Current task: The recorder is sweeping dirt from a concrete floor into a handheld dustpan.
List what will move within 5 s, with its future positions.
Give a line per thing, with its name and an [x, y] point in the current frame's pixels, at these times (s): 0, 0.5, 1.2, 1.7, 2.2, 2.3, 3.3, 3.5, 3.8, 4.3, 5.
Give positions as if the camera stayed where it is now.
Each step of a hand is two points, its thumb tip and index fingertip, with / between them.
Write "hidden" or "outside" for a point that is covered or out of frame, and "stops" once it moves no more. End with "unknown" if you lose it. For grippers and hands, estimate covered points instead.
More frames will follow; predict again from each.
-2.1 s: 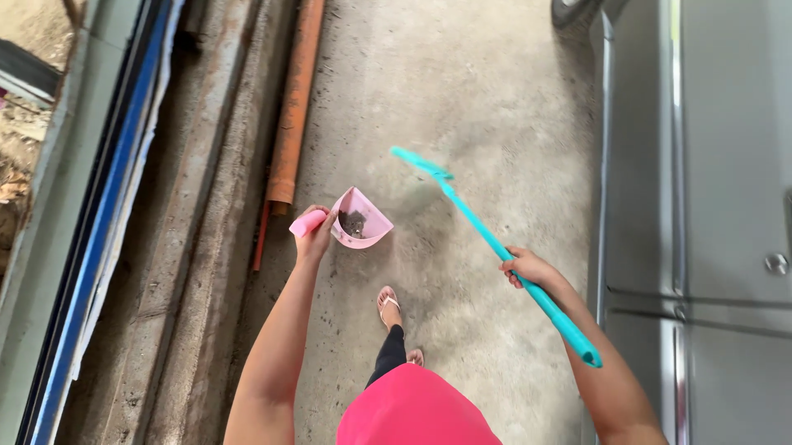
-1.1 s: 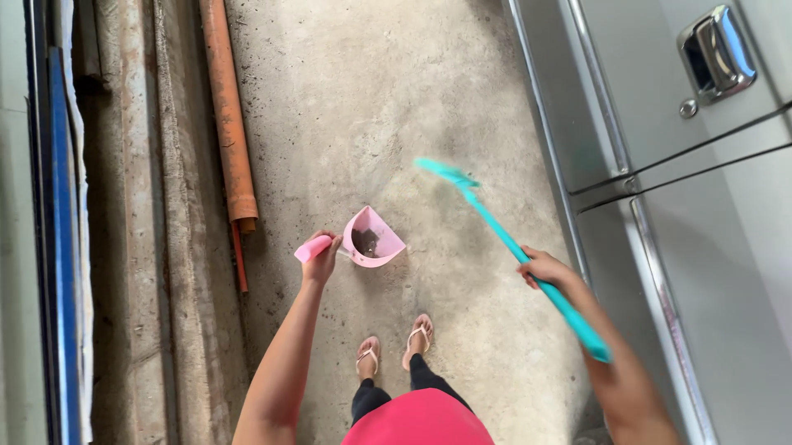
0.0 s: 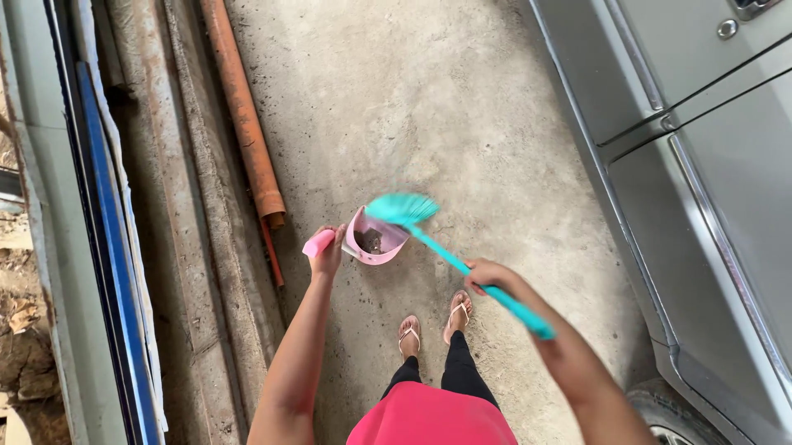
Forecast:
pink long-handled dustpan: [372, 239] [391, 240] [404, 253] [401, 266] [407, 289] [399, 299] [329, 332] [314, 335] [306, 336] [303, 355] [312, 383]
turquoise plastic broom: [443, 253] [520, 240] [507, 298] [470, 319] [536, 285] [518, 287] [456, 293] [403, 336] [425, 323] [396, 359] [412, 375]
left hand: [344, 227]/[340, 236] [366, 233]/[361, 236] [380, 238]/[375, 240] [383, 247]/[377, 249] [373, 277]/[368, 281] [369, 288]/[364, 291] [292, 328]/[288, 334] [275, 328]/[272, 332] [266, 330]/[263, 334] [273, 342]/[269, 346] [279, 368]/[274, 371]
right hand: [471, 281]/[463, 270] [526, 277]/[529, 261] [531, 353]/[532, 325] [486, 361]/[482, 346] [543, 326]/[541, 316] [522, 330]/[520, 313] [457, 329]/[459, 325] [432, 377]/[421, 360] [462, 373]/[456, 341] [423, 400]/[417, 386] [424, 413]/[429, 403]

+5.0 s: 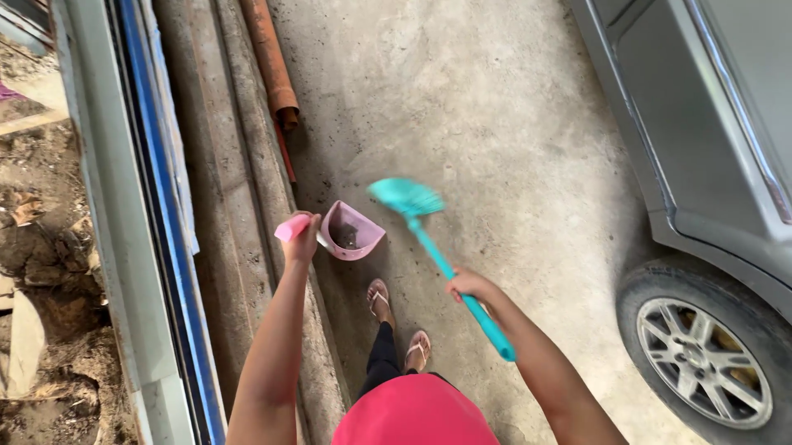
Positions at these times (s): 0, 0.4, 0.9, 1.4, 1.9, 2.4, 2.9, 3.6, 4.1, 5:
pink long-handled dustpan: [349, 232] [350, 233] [356, 248] [347, 252] [345, 251] [357, 265] [365, 269] [379, 291] [376, 320] [378, 328]
turquoise plastic broom: [436, 255] [469, 236] [434, 277] [484, 252] [436, 277] [467, 291] [481, 285] [440, 325] [521, 347] [507, 349]
left hand: [319, 215]/[314, 219] [319, 230]/[315, 234] [324, 235]/[318, 237] [320, 234]/[315, 238] [317, 232]/[311, 234] [342, 247]/[337, 249] [349, 248]/[342, 249] [369, 265]/[362, 266] [355, 286]/[346, 286] [350, 301]/[343, 301]
right hand: [448, 285]/[452, 281] [503, 276]/[498, 251] [451, 309]/[448, 301] [488, 291]/[494, 265] [473, 314]/[463, 295] [454, 311]/[458, 308] [509, 320]/[499, 308] [460, 360]/[451, 344] [515, 376]/[518, 373] [510, 396]/[509, 374]

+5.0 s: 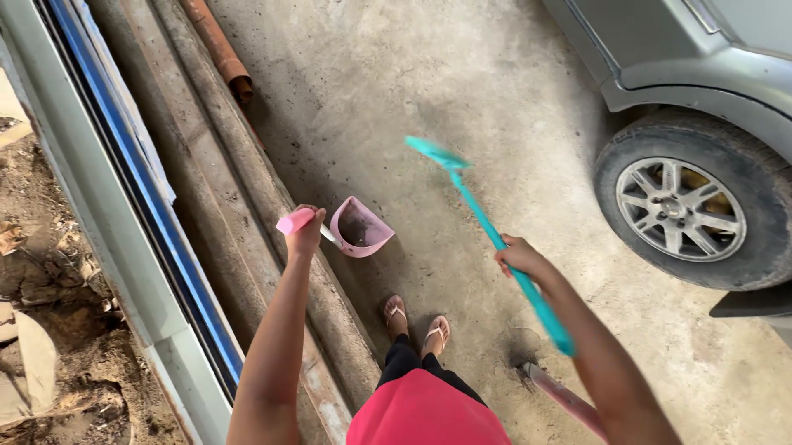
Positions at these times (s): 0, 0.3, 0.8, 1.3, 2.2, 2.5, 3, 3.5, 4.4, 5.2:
pink long-handled dustpan: [358, 229] [353, 227] [346, 221] [346, 220] [344, 193] [343, 159] [326, 92] [285, 65] [265, 40] [247, 8]
turquoise plastic broom: [483, 219] [431, 251] [457, 211] [446, 231] [445, 191] [449, 136] [417, 47] [372, 12] [341, 3] outside
left hand: [324, 209]/[318, 213] [320, 206]/[315, 209] [315, 204]/[310, 208] [312, 202]/[308, 207] [300, 170]/[295, 176] [291, 138]/[289, 150] [269, 87]/[270, 98] [246, 59]/[246, 69] [228, 41]/[231, 51] [212, 14]/[217, 24]
right hand: [495, 257]/[491, 243] [450, 278]/[448, 274] [466, 250]/[464, 235] [492, 262]/[479, 244] [470, 217]/[469, 216] [473, 162]/[475, 162] [446, 63]/[446, 63] [389, 31]/[389, 31] [368, 17]/[368, 17] outside

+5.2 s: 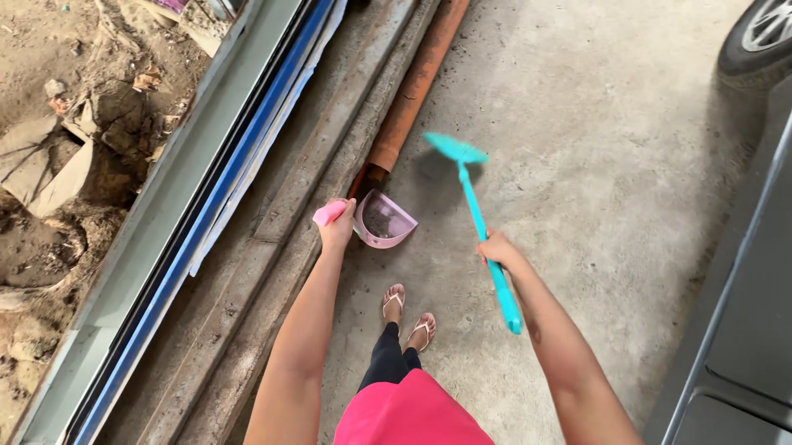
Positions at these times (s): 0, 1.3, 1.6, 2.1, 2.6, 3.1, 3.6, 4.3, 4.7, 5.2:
pink long-handled dustpan: [382, 221] [378, 234] [367, 246] [344, 270] [329, 326] [292, 354] [283, 359] [276, 364] [278, 370] [275, 377]
turquoise plastic broom: [476, 214] [502, 229] [475, 255] [470, 268] [424, 339] [421, 315] [411, 343] [405, 359] [382, 369] [415, 347]
left hand: [353, 199]/[349, 206] [351, 208]/[348, 213] [345, 216]/[343, 221] [313, 255]/[312, 259] [296, 306]/[294, 308] [264, 336]/[265, 337] [257, 335]/[257, 339] [248, 346]/[248, 348] stops
right hand: [478, 245]/[481, 241] [521, 263]/[519, 255] [473, 289]/[478, 288] [499, 313]/[491, 294] [459, 379]/[450, 351] [421, 349]/[425, 343] [440, 401]/[434, 364] [434, 414]/[431, 375] [399, 411]/[401, 390] [429, 393]/[432, 389]

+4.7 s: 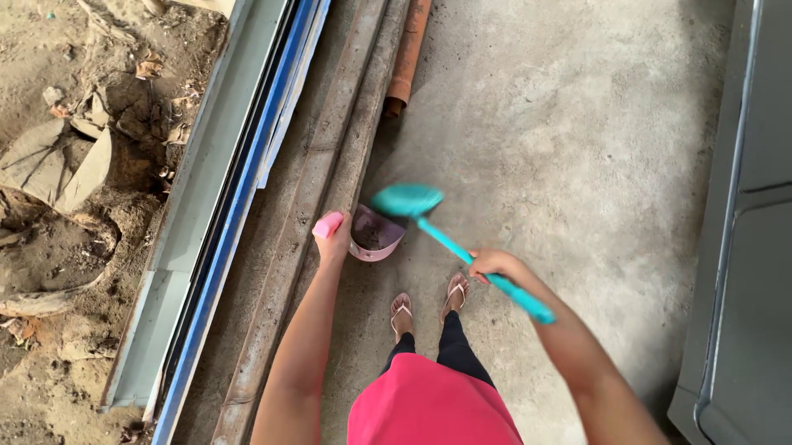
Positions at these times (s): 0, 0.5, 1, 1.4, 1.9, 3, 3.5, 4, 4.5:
pink long-handled dustpan: [371, 235] [370, 239] [363, 246] [366, 236] [365, 237] [363, 253] [358, 251] [360, 256] [354, 268]
turquoise plastic broom: [450, 245] [483, 205] [461, 246] [467, 210] [469, 223] [461, 219] [457, 230] [445, 257] [458, 215]
left hand: [347, 214]/[345, 221] [347, 215]/[345, 218] [338, 222]/[337, 225] [339, 224]/[338, 229] [341, 221]/[338, 225] [335, 224]/[333, 228] [332, 225]/[328, 235] [329, 233]/[327, 239] [322, 251]/[321, 254]
right hand: [475, 272]/[471, 260] [504, 239]/[505, 238] [508, 268]/[497, 262] [474, 244]/[474, 240] [513, 249]/[498, 235] [475, 249]/[472, 243] [501, 258]/[488, 238] [481, 279]/[474, 273] [478, 252]/[473, 239]

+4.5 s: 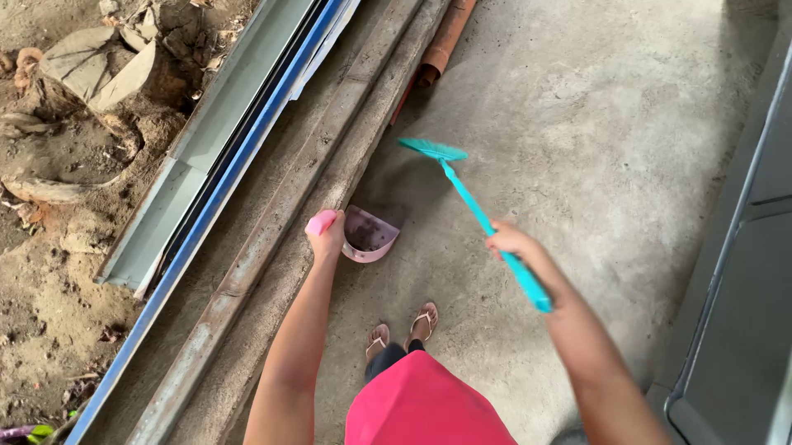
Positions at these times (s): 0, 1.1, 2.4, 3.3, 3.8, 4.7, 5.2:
pink long-handled dustpan: [366, 235] [354, 247] [346, 262] [322, 281] [302, 286] [292, 319] [290, 321]
turquoise plastic broom: [474, 208] [440, 275] [436, 271] [404, 302] [416, 277] [407, 309] [399, 328]
left hand: [340, 212]/[338, 215] [334, 216]/[331, 220] [326, 230]/[324, 234] [305, 250]/[301, 256] [298, 258]/[293, 264] [287, 285]/[283, 290] [280, 286]/[277, 293]
right hand: [486, 246]/[484, 234] [476, 311]/[462, 292] [445, 309]/[445, 297] [429, 334]/[426, 328] [419, 322]/[421, 305] [402, 352]/[405, 345] [424, 381]/[423, 349]

